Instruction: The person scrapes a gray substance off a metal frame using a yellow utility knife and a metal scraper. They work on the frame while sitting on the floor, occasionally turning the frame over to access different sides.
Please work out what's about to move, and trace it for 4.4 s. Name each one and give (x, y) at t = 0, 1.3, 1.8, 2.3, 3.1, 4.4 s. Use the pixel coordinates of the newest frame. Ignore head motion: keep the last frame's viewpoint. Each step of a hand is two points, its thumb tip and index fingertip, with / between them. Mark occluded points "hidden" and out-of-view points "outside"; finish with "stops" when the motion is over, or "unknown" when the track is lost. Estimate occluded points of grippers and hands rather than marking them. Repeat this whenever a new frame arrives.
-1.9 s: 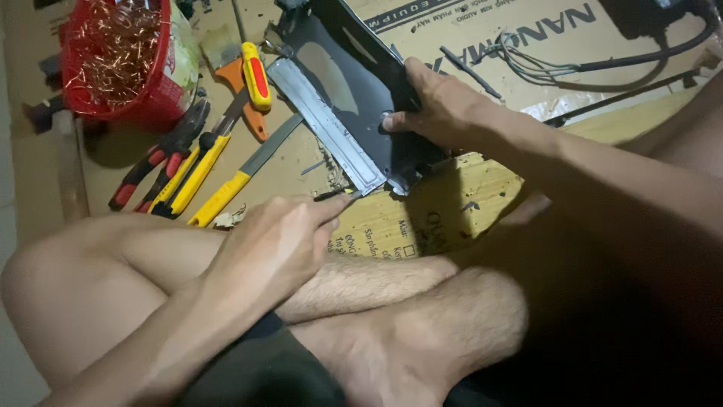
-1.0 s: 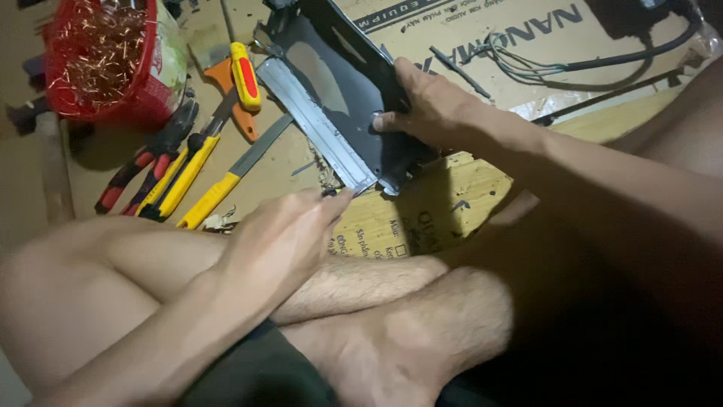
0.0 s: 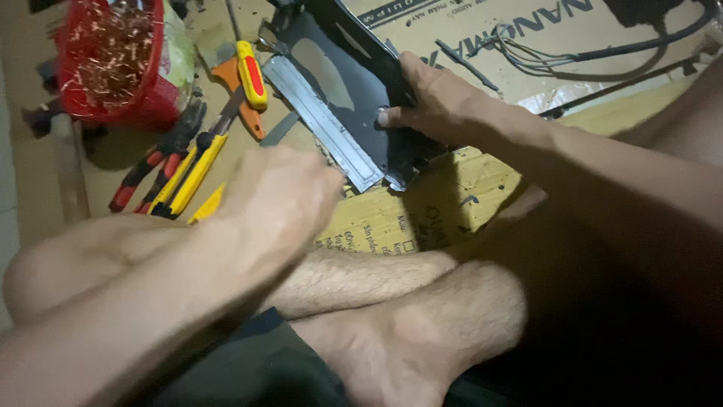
black metal frame with gray strip: (345, 94) (345, 92) (347, 91) (342, 93) (379, 85) (408, 81)
yellow-handled flat metal scraper: (232, 179) (232, 179) (232, 179) (232, 179) (232, 179) (254, 171)
amber-handled screwdriver: hidden (349, 185) (347, 190) (343, 187) (260, 147) hidden
left hand: (312, 213)/(290, 208) (327, 212)/(367, 183) (328, 208)/(351, 193) (342, 217)/(353, 200) (256, 159)/(261, 134) (339, 144)/(300, 186)
right hand: (383, 119)/(406, 89) (382, 117)/(406, 87) (382, 119)/(405, 91) (381, 117)/(404, 83) (413, 90)/(435, 72) (422, 101)/(433, 81)

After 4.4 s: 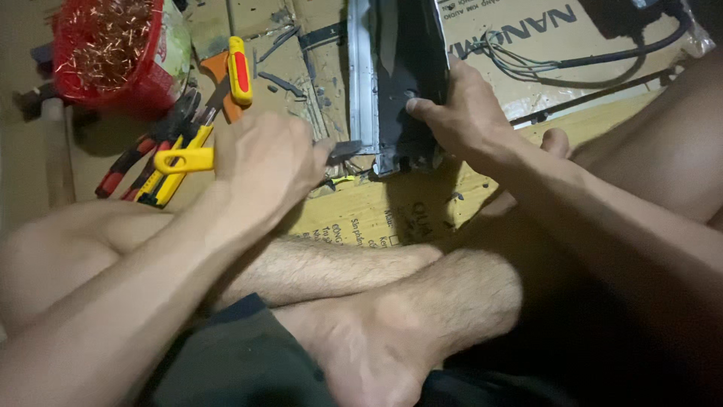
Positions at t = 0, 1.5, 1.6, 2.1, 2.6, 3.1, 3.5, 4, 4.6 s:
black metal frame with gray strip: (398, 79) (372, 69) (368, 68) (390, 70) (394, 74) (392, 77) (398, 78) (366, 96) (367, 91)
yellow-handled flat metal scraper: (243, 156) (249, 190) (240, 207) (214, 241) (246, 237) (249, 243) (248, 240) (232, 145) (236, 171)
left hand: (328, 137)/(288, 176) (333, 150)/(332, 163) (346, 159)/(344, 161) (331, 158)/(339, 157) (338, 159)/(328, 165) (318, 174)/(326, 178) (352, 168)/(347, 180) (299, 131)/(310, 142) (325, 167)/(323, 177)
right hand: (410, 99)/(422, 80) (412, 104)/(418, 68) (404, 106)/(422, 82) (403, 98)/(414, 71) (406, 100)/(416, 82) (397, 107)/(417, 84) (390, 120)/(405, 106) (374, 138)/(391, 141) (376, 141)/(388, 144)

